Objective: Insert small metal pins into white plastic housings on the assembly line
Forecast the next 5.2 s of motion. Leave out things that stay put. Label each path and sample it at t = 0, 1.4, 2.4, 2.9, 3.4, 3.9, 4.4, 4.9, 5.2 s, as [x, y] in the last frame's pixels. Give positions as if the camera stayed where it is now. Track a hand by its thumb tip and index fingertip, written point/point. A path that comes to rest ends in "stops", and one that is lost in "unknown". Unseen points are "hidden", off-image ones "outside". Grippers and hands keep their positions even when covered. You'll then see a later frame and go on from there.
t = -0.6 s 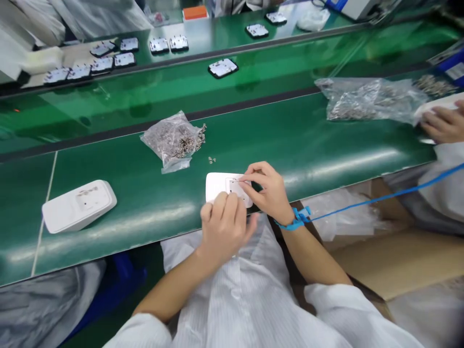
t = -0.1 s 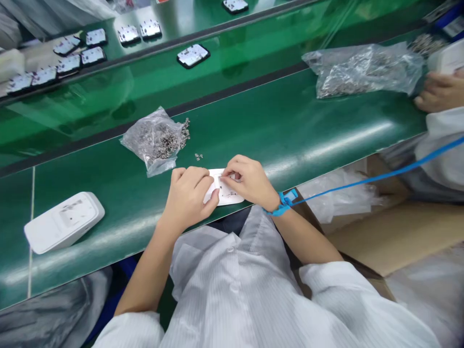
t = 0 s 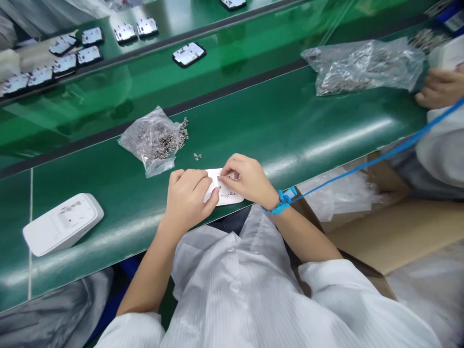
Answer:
small metal pin: hidden hidden [201, 154] [203, 155] [220, 175] [225, 175] hidden hidden hidden
left hand: [215, 187]/[211, 187] [232, 196]/[222, 186] [229, 193]/[213, 197] [227, 195]/[208, 196] [230, 195]/[209, 195] [234, 196]/[220, 178] [233, 193]/[220, 178] [239, 198]/[220, 181] [239, 199]/[219, 181]
right hand: [221, 176]/[224, 178] [227, 178]/[226, 176] [207, 157]/[205, 156] [204, 157]/[207, 160] [223, 174]/[223, 176] [230, 175]/[226, 176] [232, 181]/[221, 179] [230, 179]/[223, 173] [227, 177]/[222, 173]

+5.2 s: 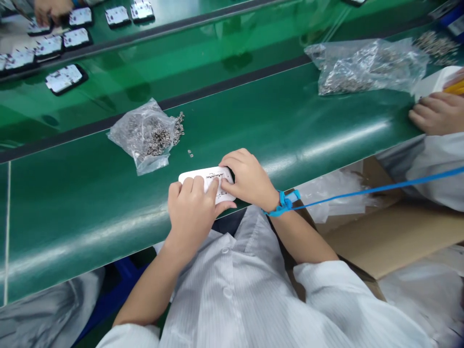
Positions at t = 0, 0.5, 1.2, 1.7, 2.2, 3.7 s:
left hand: [235, 201]/[215, 181] [232, 205]/[209, 191] [228, 204]/[206, 195] unknown
right hand: [223, 178]/[218, 173] [219, 178]/[212, 169] [217, 177]/[210, 161] [230, 162]/[228, 154] [170, 162]/[176, 148] [201, 156]/[195, 152]

